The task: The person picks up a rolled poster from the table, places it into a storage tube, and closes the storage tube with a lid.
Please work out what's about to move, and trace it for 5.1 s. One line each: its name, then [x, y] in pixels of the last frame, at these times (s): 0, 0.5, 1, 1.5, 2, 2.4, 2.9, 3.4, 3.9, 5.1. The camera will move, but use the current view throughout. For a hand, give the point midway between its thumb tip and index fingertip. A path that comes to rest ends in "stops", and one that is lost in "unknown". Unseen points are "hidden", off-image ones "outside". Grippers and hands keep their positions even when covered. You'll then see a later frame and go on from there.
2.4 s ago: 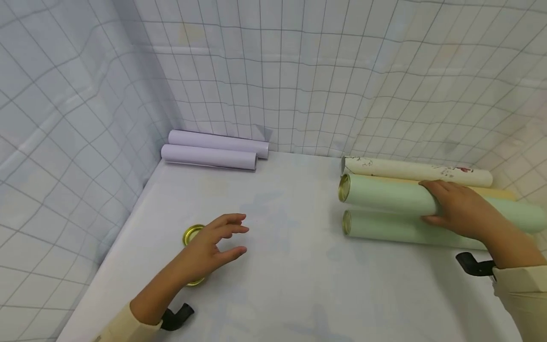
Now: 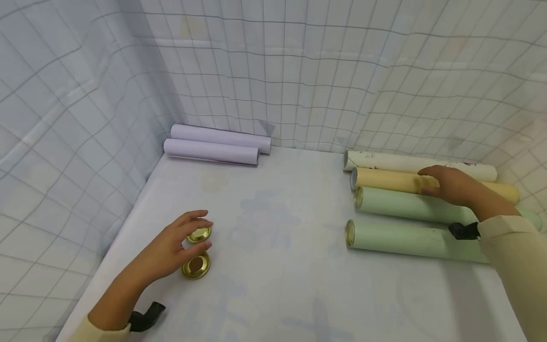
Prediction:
yellow storage tube: [434, 186] [434, 186] [434, 186] [434, 186] [439, 186] [438, 188] [444, 183] [457, 178] [462, 199] [450, 229]
lavender rolled poster: [211, 151] [211, 151] [211, 151] [211, 151] [210, 154] [208, 160] [209, 164] [214, 164] [216, 174] [247, 212]
left hand: [203, 235] [202, 240] [198, 192] [204, 158] [210, 156] [207, 161] [209, 165] [218, 167] [217, 175] [240, 213]
right hand: [408, 183] [404, 183] [402, 181] [399, 183] [394, 184] [395, 184] [401, 180] [405, 179] [410, 198] [386, 224]

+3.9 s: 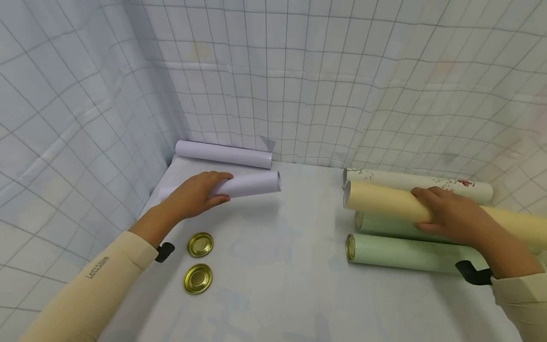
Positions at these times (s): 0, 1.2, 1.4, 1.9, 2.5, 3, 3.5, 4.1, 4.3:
yellow storage tube: [449, 213] [430, 240] [429, 242] [429, 247] [421, 252] [429, 256] [425, 262] [413, 263] [411, 263]
lavender rolled poster: [220, 188] [250, 224] [250, 226] [251, 231] [253, 228] [265, 225] [276, 236] [278, 246] [277, 247]
left hand: [221, 188] [243, 225] [245, 227] [259, 234] [257, 231] [211, 221] [221, 230] [255, 245] [255, 244]
right hand: [405, 210] [382, 236] [381, 238] [376, 242] [370, 246] [379, 250] [374, 255] [361, 258] [360, 258]

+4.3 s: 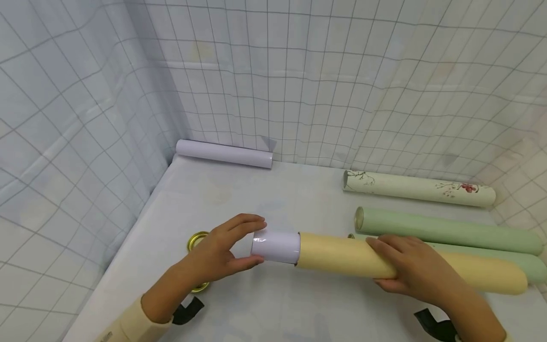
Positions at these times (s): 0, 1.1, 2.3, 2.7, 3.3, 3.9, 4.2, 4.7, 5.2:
yellow storage tube: [413, 263] [404, 264] [406, 267] [406, 267] [405, 267] [405, 267] [402, 267] [404, 266] [391, 256]
lavender rolled poster: [278, 246] [283, 256] [294, 256] [295, 254] [294, 252] [292, 253] hidden hidden hidden
round gold metal lid: [197, 241] [197, 241] [204, 241] [205, 240] [252, 245] [282, 251] [287, 255] [286, 257] [278, 250]
left hand: [255, 244] [267, 257] [204, 243] [203, 243] [248, 248] [277, 254] [282, 257] [281, 261] [274, 254]
right hand: [361, 258] [355, 261] [358, 263] [358, 263] [358, 263] [358, 264] [355, 263] [354, 261] [345, 253]

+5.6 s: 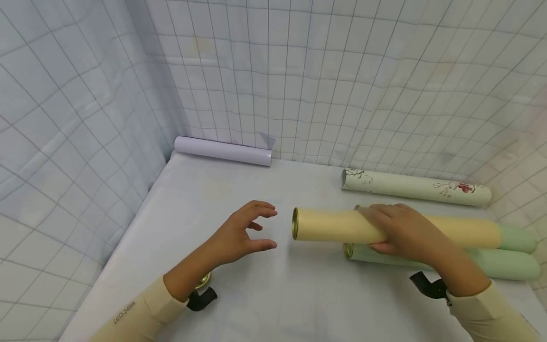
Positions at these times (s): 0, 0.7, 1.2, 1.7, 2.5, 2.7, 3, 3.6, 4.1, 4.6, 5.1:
yellow storage tube: [397, 228] [442, 198] [438, 201] [430, 201] stops
lavender rolled poster: [223, 151] [223, 151] [223, 151] [223, 151] [223, 151] [223, 151] [223, 151] [223, 151] [223, 153] [222, 160] [219, 164]
round gold metal lid: [296, 223] [350, 188] [357, 189] [352, 194] stops
left hand: [267, 232] [226, 237] [215, 231] [208, 224] [195, 214] [203, 200] [215, 175] [230, 161] [240, 158] [235, 161] [231, 166]
right hand: [356, 227] [396, 196] [397, 198] [390, 195] [389, 180] [387, 176] [381, 174] [377, 174] stops

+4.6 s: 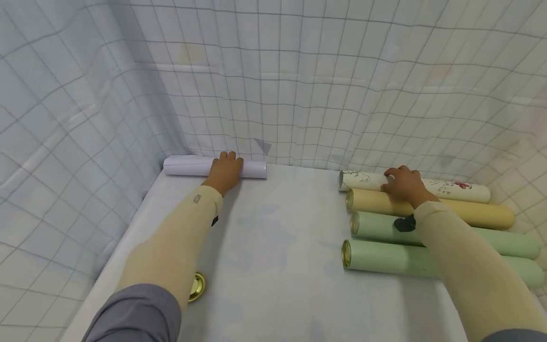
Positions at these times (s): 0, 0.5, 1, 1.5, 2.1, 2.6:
white floral storage tube: [415, 187] [415, 187] [417, 187] [416, 188] [436, 185] hidden
lavender rolled poster: [215, 167] [212, 171] [208, 175] [208, 175] [200, 182] hidden
left hand: [230, 167] [226, 172] [224, 176] [222, 176] [218, 180] unknown

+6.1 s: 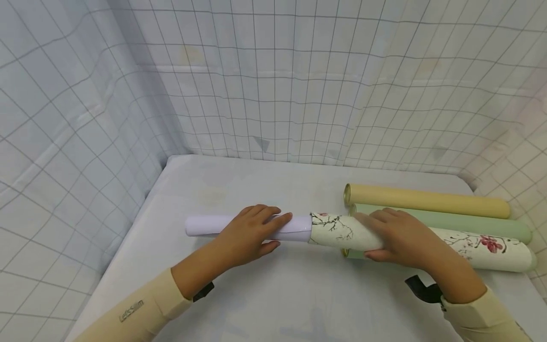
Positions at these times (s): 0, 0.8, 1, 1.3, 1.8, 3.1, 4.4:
white floral storage tube: [421, 242] [422, 242] [421, 241] [414, 241] [409, 241] [410, 240] [399, 245]
lavender rolled poster: [253, 226] [258, 223] [261, 223] [269, 224] [276, 226] [271, 228] [287, 236]
left hand: [275, 230] [235, 224] [238, 224] [254, 228] [270, 229] [229, 230] [274, 241]
right hand: [351, 235] [352, 233] [351, 234] [346, 234] [342, 234] [343, 237] [333, 243]

